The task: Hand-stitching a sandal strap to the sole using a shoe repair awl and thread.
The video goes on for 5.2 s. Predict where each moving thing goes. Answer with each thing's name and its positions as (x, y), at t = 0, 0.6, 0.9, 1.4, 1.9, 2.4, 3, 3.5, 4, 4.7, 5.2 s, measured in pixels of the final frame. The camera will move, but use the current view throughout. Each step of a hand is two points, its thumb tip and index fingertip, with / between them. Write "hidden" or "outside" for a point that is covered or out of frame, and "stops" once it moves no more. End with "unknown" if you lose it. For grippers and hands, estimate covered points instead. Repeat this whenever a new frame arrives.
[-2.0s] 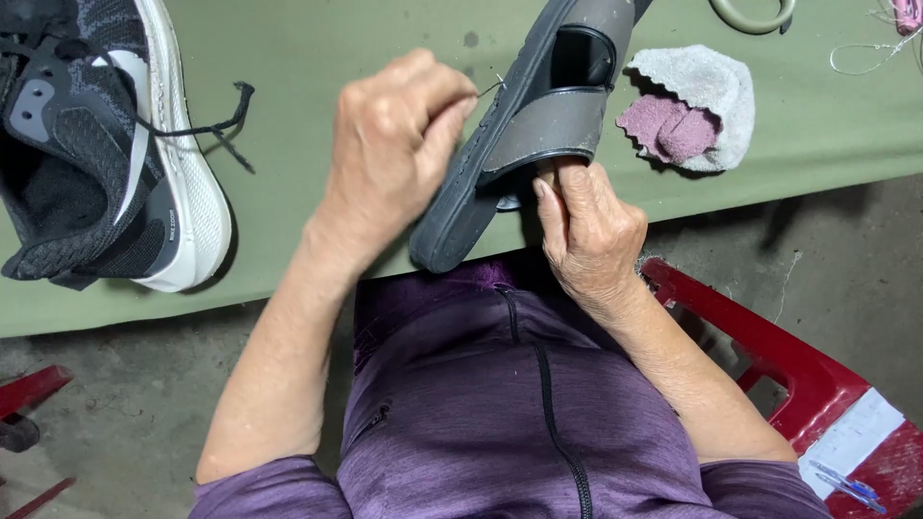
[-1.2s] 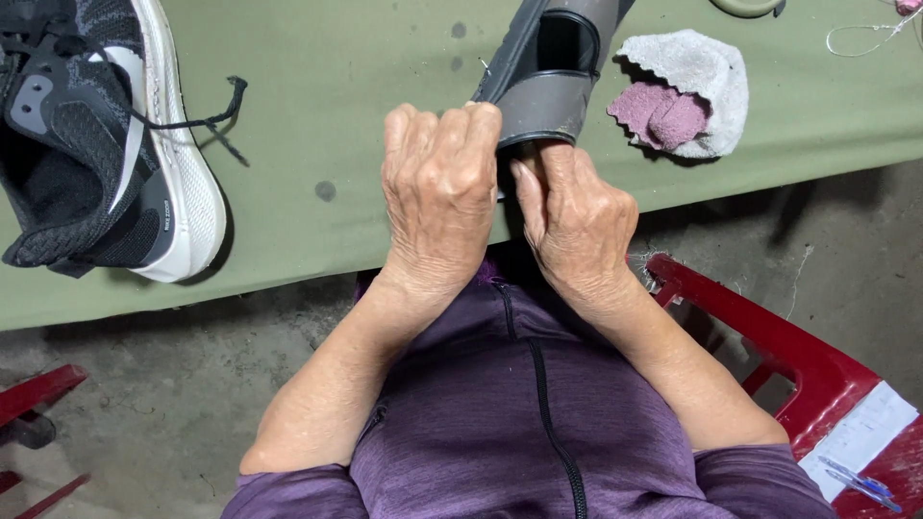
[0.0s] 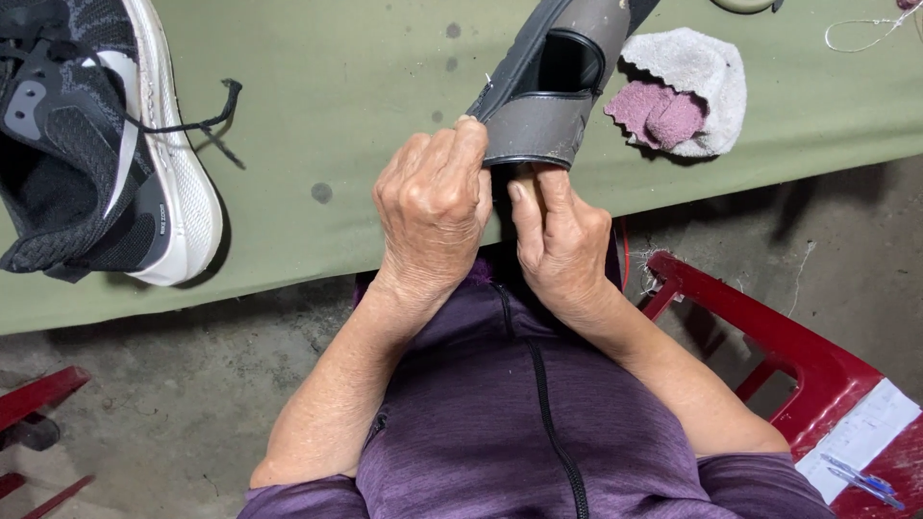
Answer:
grey and black slide sandal: (537, 110) (533, 105) (550, 114) (554, 116) (550, 118) (559, 117) (559, 111) (551, 117) (549, 113) (515, 84) (523, 90)
wooden-handled awl: (526, 182) (520, 172) (527, 180) (538, 194) (548, 206) (546, 205) (548, 202) (548, 201) (547, 200) (512, 156) (514, 165)
left hand: (452, 145)/(471, 140) (449, 136)/(469, 144) (467, 127)/(482, 143) (463, 138)/(488, 130) (480, 133)/(485, 111) (503, 161)/(505, 152) (523, 169)/(494, 120) (495, 163)/(493, 124) (492, 168)/(490, 118) (451, 113)/(442, 96) (453, 130)/(443, 109)
right hand: (522, 188)/(533, 147) (515, 183)/(524, 154) (524, 181)/(533, 162) (526, 185)/(536, 198) (528, 187)/(538, 192) (533, 192)/(545, 189) (527, 191)/(548, 172) (535, 182)/(542, 183) (534, 184)/(542, 175) (501, 162)/(513, 143) (508, 171)/(512, 134)

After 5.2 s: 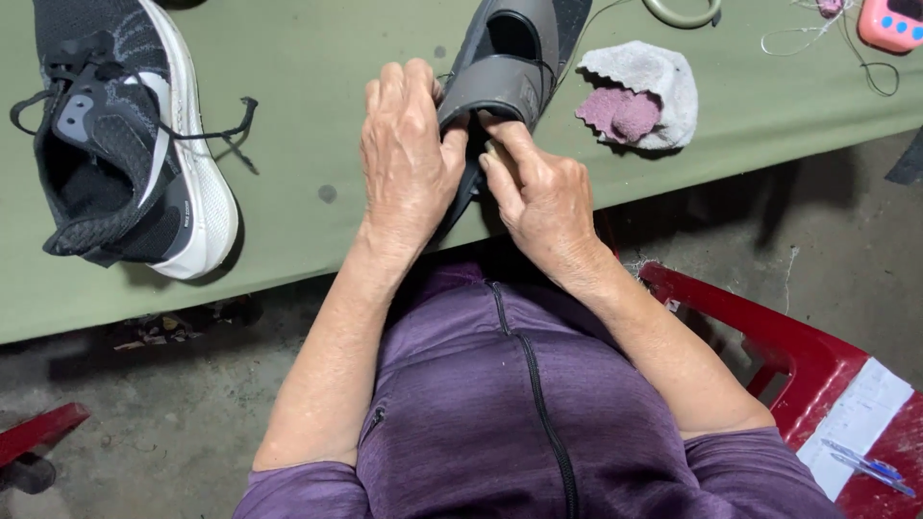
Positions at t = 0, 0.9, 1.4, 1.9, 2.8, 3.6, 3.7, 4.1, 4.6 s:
grey and black slide sandal: (498, 87) (519, 110) (504, 100) (469, 104) (464, 104) (519, 112) (513, 103) (481, 105) (489, 104)
wooden-handled awl: (495, 153) (519, 174) (509, 166) (483, 161) (490, 164) (525, 187) (519, 177) (496, 156) (506, 159)
black stitching thread: (600, 13) (471, 91) (454, 83) (562, 66) (562, 66) (483, 81) (473, 82) (436, 89) (448, 80)
left hand: (440, 126)/(430, 105) (459, 138)/(452, 120) (446, 127)/(435, 110) (443, 119)/(417, 101) (444, 115)/(443, 95) (488, 145)/(458, 58) (472, 149)/(461, 65) (407, 61)/(435, 73) (422, 80)/(422, 89)
right hand: (490, 158)/(491, 126) (509, 181)/(505, 152) (498, 170)/(491, 142) (479, 171)/(471, 133) (480, 164)/(475, 132) (517, 188)/(531, 150) (507, 180)/(517, 148) (487, 157)/(481, 132) (492, 159)/(494, 137)

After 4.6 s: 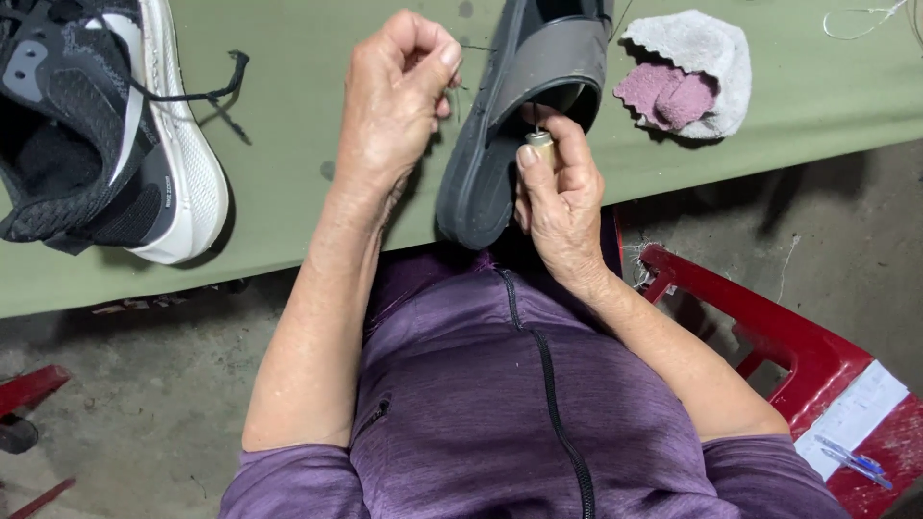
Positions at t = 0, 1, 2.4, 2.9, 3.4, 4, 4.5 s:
grey and black slide sandal: (526, 84) (520, 74) (507, 72) (506, 72) (508, 76) (504, 82) (504, 82)
wooden-handled awl: (541, 148) (520, 141) (512, 137) (508, 138) (513, 154) (567, 155) (598, 114)
black stitching thread: (476, 48) (607, 41) stops
left hand: (452, 50)/(452, 61) (481, 86)/(474, 79) (467, 68)/(430, 105) (474, 62)/(435, 106) (466, 68)/(432, 104) (447, 83)/(450, 81) (444, 92)/(455, 83)
right hand: (525, 148)/(528, 121) (510, 138)/(505, 104) (501, 142)/(502, 84) (498, 142)/(496, 94) (506, 160)/(498, 114) (562, 158)/(560, 105) unknown

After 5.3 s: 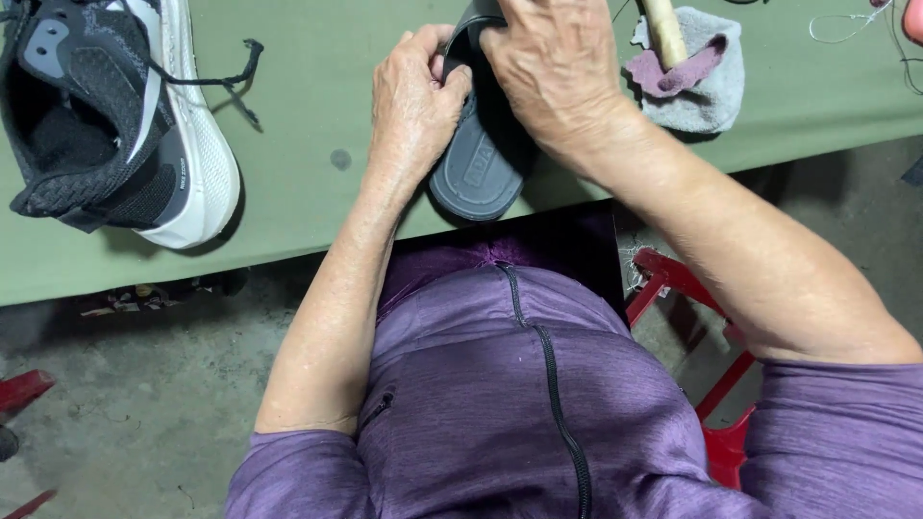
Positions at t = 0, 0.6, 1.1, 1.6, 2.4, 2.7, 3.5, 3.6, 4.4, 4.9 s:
grey and black slide sandal: (490, 94) (508, 72) (511, 76) (509, 73) (507, 60) stops
black stitching thread: (620, 12) hidden hidden (576, 182) (503, 157) (488, 151) (493, 145) (487, 149) (490, 81) (496, 93)
left hand: (454, 77)/(468, 49) (449, 82)/(464, 57) (451, 80)/(466, 53) (455, 65)/outside (500, 142)/(489, 150) (495, 120)/(477, 145) (493, 124)/(498, 104) (480, 120)/(487, 97) (448, 59)/(453, 24) outside/(472, 29)

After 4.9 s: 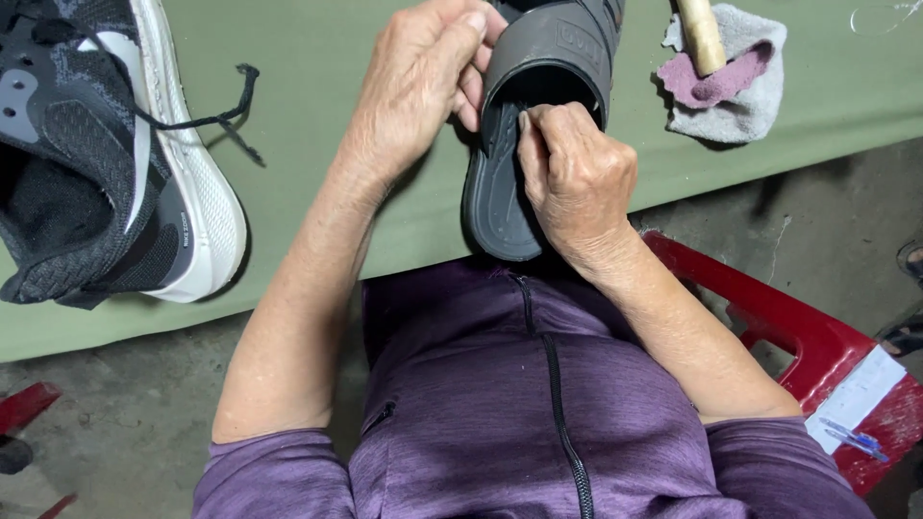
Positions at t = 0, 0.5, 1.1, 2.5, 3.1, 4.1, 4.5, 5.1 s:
grey and black slide sandal: (542, 81) (545, 87) (552, 105) (531, 87) (528, 79) (533, 84) (535, 88) (536, 94)
black stitching thread: (522, 110) (525, 124) (512, 189) (503, 114) (504, 105) (508, 111) (507, 113) (514, 125)
left hand: (474, 26)/(506, 54) (462, 68)/(493, 41) (503, 177)/(502, 189) (454, 76)/(489, 79) (461, 87)/(496, 83) (455, 96)/(495, 87) (458, 101)/(492, 108) (459, 94)/(491, 97)
right hand: (531, 109)/(535, 126) (530, 128)/(531, 138) (519, 190)/(524, 193) (516, 112)/(517, 124) (516, 109)/(522, 121) (517, 116)/(524, 129) (516, 113)/(521, 127) (525, 127)/(531, 143)

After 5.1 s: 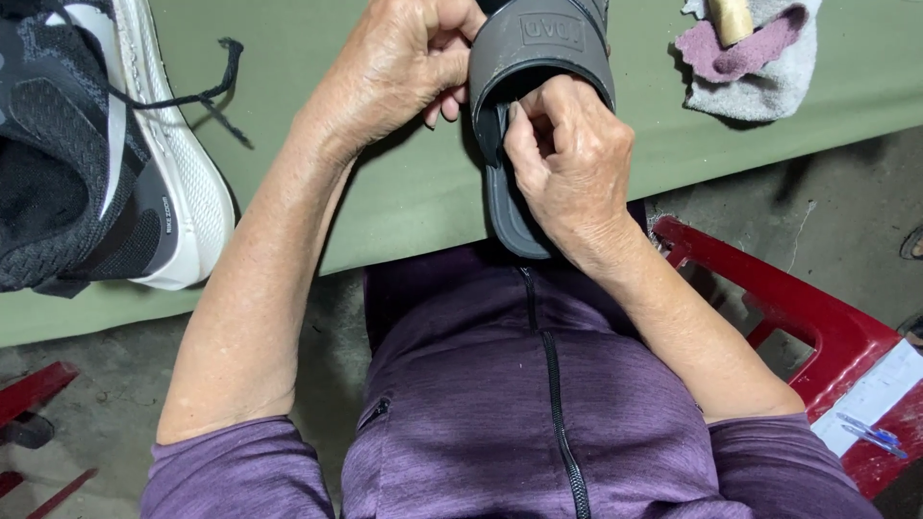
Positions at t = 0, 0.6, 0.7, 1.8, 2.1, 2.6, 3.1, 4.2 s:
grey and black slide sandal: (539, 66) (538, 63) (538, 63) (539, 67) (539, 67) (540, 69) (542, 74) (561, 118)
black stitching thread: (515, 101) (509, 97) (509, 95) (508, 97) (508, 96) (508, 96) (520, 106) (563, 182)
left hand: (456, 67)/(490, 70) (452, 76)/(488, 69) (454, 72)/(491, 71) (458, 78)/(492, 86) (458, 78)/(488, 89) (457, 78)/(477, 84) (460, 73)/(479, 48) (532, 244)/(513, 277)
right hand: (527, 103)/(534, 121) (518, 100)/(526, 118) (517, 98)/(525, 115) (519, 97)/(524, 113) (520, 93)/(521, 106) (518, 100)/(527, 105) (533, 105)/(531, 118) (532, 247)/(531, 237)

